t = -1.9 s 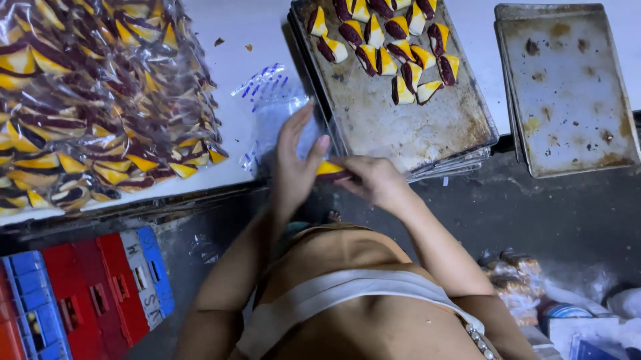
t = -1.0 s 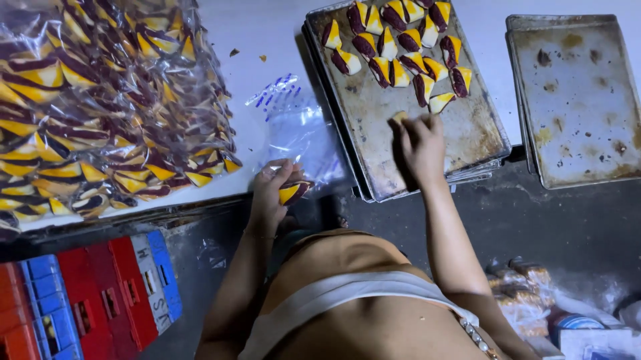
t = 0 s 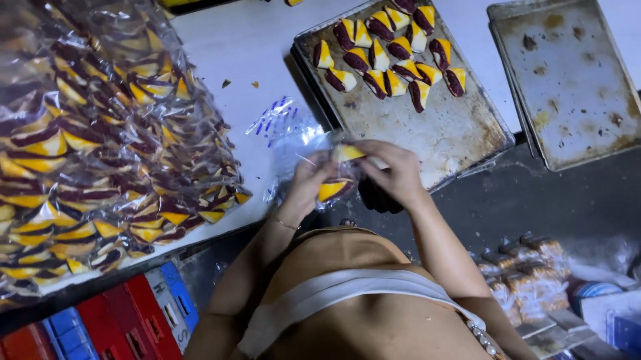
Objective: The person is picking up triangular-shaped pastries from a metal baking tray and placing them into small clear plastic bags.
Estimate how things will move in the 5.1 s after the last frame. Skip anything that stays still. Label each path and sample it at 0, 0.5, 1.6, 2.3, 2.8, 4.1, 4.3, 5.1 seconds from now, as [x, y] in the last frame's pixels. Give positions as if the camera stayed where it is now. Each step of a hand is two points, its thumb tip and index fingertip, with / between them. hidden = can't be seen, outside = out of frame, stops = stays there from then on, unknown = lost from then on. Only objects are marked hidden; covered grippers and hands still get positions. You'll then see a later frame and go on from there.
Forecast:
triangular purple and yellow pastry: [376, 83] [376, 83] [376, 83] [376, 83] [373, 78] [374, 168] [359, 173] hidden
triangular purple and yellow pastry: [419, 95] [419, 95] [419, 95] [419, 95] [419, 95] [375, 164] [361, 170] hidden
triangular purple and yellow pastry: [348, 157] [376, 199] [437, 170] [361, 178] [275, 129] [355, 161] [334, 162] hidden
triangular purple and yellow pastry: [349, 152] [378, 196] [439, 164] [362, 174] [273, 134] [357, 167] [336, 169] hidden
pair of purple and yellow pastries: [335, 189] [364, 214] [369, 225] [334, 194] [295, 170] [376, 196] [364, 194] [278, 168]
small clear plastic bag: [329, 168] [360, 191] [383, 209] [341, 171] [298, 148] [369, 174] [353, 172] [274, 157]
left hand: [338, 158]/[335, 156] [367, 176]/[359, 166] [355, 190]/[355, 189] [326, 154]/[328, 148] [295, 136]/[291, 137] [370, 161]/[350, 154] [354, 155]/[338, 148] [283, 158]/[275, 148]
right hand: [358, 164]/[357, 152] [394, 183]/[394, 182] [397, 229]/[395, 207] [369, 183]/[374, 166] [365, 90]/[381, 73] [394, 168]/[386, 140] [367, 176]/[368, 165] [285, 132]/[285, 141]

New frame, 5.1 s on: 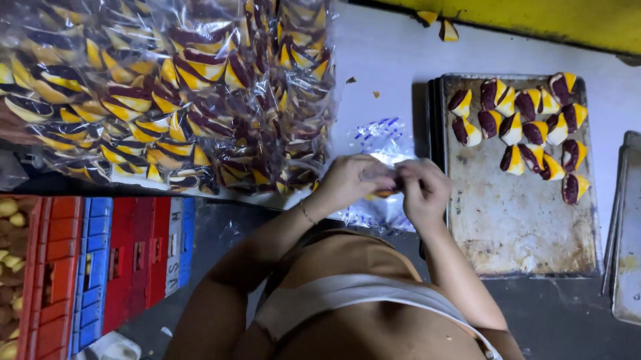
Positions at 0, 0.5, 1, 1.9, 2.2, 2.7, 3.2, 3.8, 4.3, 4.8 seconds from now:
triangular purple and yellow pastry: [466, 132] [466, 132] [466, 132] [460, 152] [458, 158] [462, 167] [418, 211] [407, 229] [391, 232] [382, 201]
triangular purple and yellow pastry: [490, 123] [490, 123] [490, 123] [490, 123] [490, 123] [466, 161] [417, 206] [403, 232] [387, 235] [377, 200]
triangular purple and yellow pastry: [512, 160] [512, 160] [512, 160] [512, 160] [512, 160] [512, 160] [512, 160] [512, 155] [480, 183] [484, 189]
triangular purple and yellow pastry: [532, 157] [532, 157] [532, 157] [532, 157] [532, 157] [532, 157] [532, 157] [532, 157] [532, 157] [497, 186]
small clear plastic bag: [383, 180] [301, 60] hidden hidden hidden hidden hidden hidden hidden hidden
small clear plastic bag: hidden [384, 177] [383, 201] [394, 196] [401, 189] [399, 182] [411, 187] [426, 214] [410, 211] [401, 181]
left hand: [391, 185]/[386, 171] [287, 71]/[301, 67] [376, 207]/[375, 207] [365, 188]/[373, 189] [366, 186]/[382, 185] [379, 179]/[396, 175] [445, 191]/[445, 195] [414, 204]/[409, 207] [391, 204]/[387, 206] [386, 169]/[386, 168]
right hand: [407, 164]/[402, 171] [437, 190]/[429, 187] [394, 216]/[393, 202] [444, 155]/[452, 134] [452, 163]/[461, 157] [464, 171]/[478, 160] [417, 224]/[421, 206] [491, 176]/[502, 172] [489, 190]/[506, 191] [494, 201]/[502, 185]

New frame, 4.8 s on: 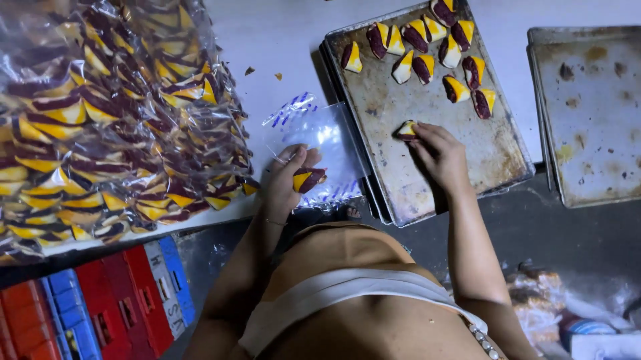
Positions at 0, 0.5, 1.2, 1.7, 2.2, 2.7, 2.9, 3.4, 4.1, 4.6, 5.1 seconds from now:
triangular purple and yellow pastry: [352, 58] [352, 58] [352, 58] [352, 58] [352, 58] [352, 58] [352, 58] [352, 58] [352, 58] [352, 58] [366, 99]
triangular purple and yellow pastry: [311, 180] [338, 185] [350, 203] [375, 211] [346, 198] hidden hidden hidden hidden hidden hidden
triangular purple and yellow pastry: [304, 181] [333, 187] [344, 208] [369, 214] [344, 200] hidden hidden hidden hidden hidden hidden
triangular purple and yellow pastry: [483, 102] [483, 102] [485, 101] [433, 140] [340, 180] hidden hidden hidden hidden hidden hidden
triangular purple and yellow pastry: [406, 134] [333, 151] [328, 166] [342, 170] [316, 157] hidden hidden hidden hidden hidden hidden
triangular purple and yellow pastry: [407, 128] [334, 146] [329, 172] [347, 178] [315, 166] hidden hidden hidden hidden hidden hidden
triangular purple and yellow pastry: [456, 89] [456, 89] [456, 89] [434, 147] [343, 183] hidden hidden hidden hidden hidden hidden
small clear plastic bag: [319, 155] [335, 164] [343, 181] [368, 182] [336, 173] [287, 151] [245, 132] [195, 98] hidden hidden hidden
small clear plastic bag: hidden hidden hidden hidden hidden hidden hidden [302, 155] [331, 177] [322, 178] [315, 163]
left hand: [302, 148]/[305, 147] [348, 150]/[348, 146] [337, 171]/[342, 171] [364, 174]/[358, 164] [337, 158]/[334, 146] [300, 159]/[284, 137] [252, 138]/[251, 127] [190, 104]/[195, 89] [330, 170]/[319, 162] [293, 175]/[293, 175] [278, 172]/[294, 159]
right hand: [411, 143]/[412, 126] [353, 154]/[356, 135] [467, 103]/[480, 98] [441, 140]/[441, 123] [371, 187]/[362, 172] [309, 127]/[305, 135] [297, 128]/[291, 124] [359, 136]/[352, 139] [334, 164]/[327, 157] [335, 158]/[334, 153] [378, 110]/[378, 95]

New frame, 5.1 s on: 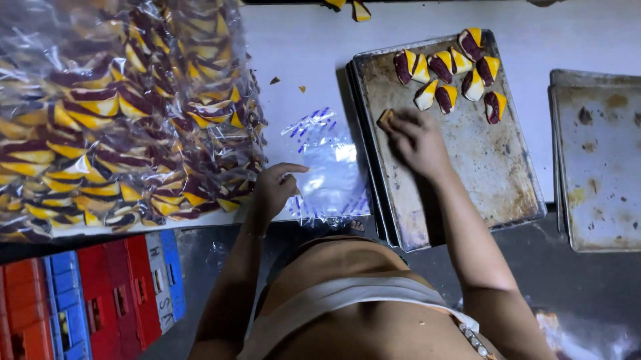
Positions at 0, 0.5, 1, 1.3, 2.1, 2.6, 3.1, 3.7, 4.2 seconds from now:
triangular purple and yellow pastry: [386, 120] [383, 124] [363, 216] [381, 229] [345, 207] [335, 182] [356, 186] [383, 191] hidden
triangular purple and yellow pastry: [426, 96] [384, 118] [361, 211] [377, 226] [341, 211] [332, 188] [344, 185] [379, 199] [387, 229]
triangular purple and yellow pastry: [446, 98] [446, 98] [446, 98] [446, 98] [446, 98] [379, 158] [356, 153] [452, 147] [452, 147]
triangular purple and yellow pastry: [494, 107] [494, 107] [494, 107] [494, 107] [486, 102] [379, 153] [356, 149] [478, 139] [478, 139]
small clear plastic bag: [330, 178] [330, 176] [350, 195] [396, 222] [359, 191] [343, 169] [346, 163] [396, 184] [414, 211]
left hand: [292, 181]/[309, 171] [318, 158]/[331, 148] [372, 173]/[357, 154] [388, 194]/[385, 192] [340, 178]/[339, 183] [336, 156]/[336, 156] [346, 147]/[342, 147] [376, 160]/[377, 163] [388, 194]/[385, 193]
right hand: [396, 131]/[397, 117] [383, 137]/[385, 125] [369, 217]/[363, 205] [392, 235]/[396, 224] [477, 109]/[489, 103] [385, 163]/[393, 147] [365, 162]/[371, 151] [404, 192]/[411, 190] [425, 215]/[422, 175]

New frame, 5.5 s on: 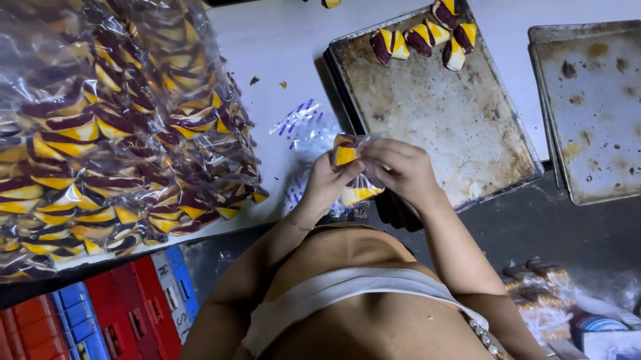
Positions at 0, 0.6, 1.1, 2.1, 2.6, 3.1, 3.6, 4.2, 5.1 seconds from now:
triangular purple and yellow pastry: [381, 45] [381, 45] [381, 45] [375, 171] [283, 178] hidden hidden hidden hidden
triangular purple and yellow pastry: [399, 46] [399, 46] [399, 46] [399, 46] [399, 46] [399, 46] [399, 46] [399, 46] [425, 79]
triangular purple and yellow pastry: [361, 194] [323, 193] [345, 221] [382, 202] [294, 208] hidden hidden hidden hidden
triangular purple and yellow pastry: [346, 149] [303, 158] [319, 191] [356, 162] [246, 190] hidden hidden hidden hidden
triangular purple and yellow pastry: [454, 55] [454, 55] [451, 55] [380, 181] [269, 194] hidden hidden hidden hidden
triangular purple and yellow pastry: [345, 155] [299, 164] [314, 196] [355, 165] [252, 189] hidden hidden hidden hidden
small clear plastic bag: [356, 170] [325, 166] [339, 194] [368, 177] [276, 189] [205, 132] [205, 143] hidden hidden
small clear plastic bag: hidden hidden hidden hidden hidden [288, 157] [314, 168] [325, 192] [350, 173]
left hand: [362, 160]/[356, 154] [313, 168]/[313, 159] [328, 196]/[319, 185] [370, 166]/[351, 157] [276, 176]/[267, 170] [260, 198]/[254, 195] [320, 163]/[319, 164] [298, 193]/[298, 193] [326, 177]/[336, 168]
right hand: [361, 164]/[357, 158] [405, 70]/[388, 44] [447, 65]/[447, 54] [390, 181]/[392, 172] [329, 158]/[347, 140] [214, 112]/[210, 112] [326, 179]/[315, 153] [343, 169]/[330, 161] [397, 103]/[397, 79]

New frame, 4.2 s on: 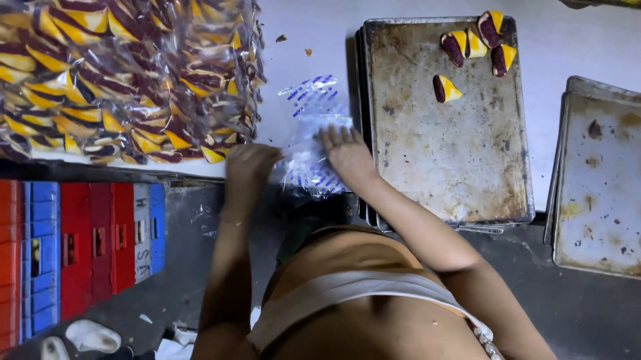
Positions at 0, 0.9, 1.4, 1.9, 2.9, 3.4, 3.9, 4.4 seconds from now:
triangular purple and yellow pastry: [446, 89] [445, 86] [440, 98] [440, 98] [354, 163] [319, 168] [290, 169] [289, 157]
triangular purple and yellow pastry: [454, 47] [454, 47] [454, 47] [454, 47] [454, 47] [454, 47] [424, 63] [420, 67]
triangular purple and yellow pastry: [475, 44] [475, 44] [475, 44] [475, 44] [475, 44] [475, 44] [475, 44] [423, 59]
triangular purple and yellow pastry: [503, 59] [503, 59] [503, 55] [485, 57] [354, 160] [315, 173] [284, 171] [284, 157]
small clear plastic bag: [306, 160] [334, 148] [328, 133] [330, 134] [357, 155] [343, 146] [313, 138] [312, 130]
left hand: [280, 155]/[280, 155] [313, 150]/[326, 144] [298, 138]/[321, 131] [318, 124]/[344, 118] [381, 164]/[381, 153] [322, 138]/[317, 140] [290, 136]/[296, 141] [289, 118]/[292, 123]
right hand: [335, 150]/[325, 138] [409, 100]/[417, 76] [489, 59]/[504, 50] [472, 62]/[501, 40] [365, 177]/[361, 155] [375, 137]/[371, 136] [444, 45]/[443, 50] [427, 72]/[429, 55]

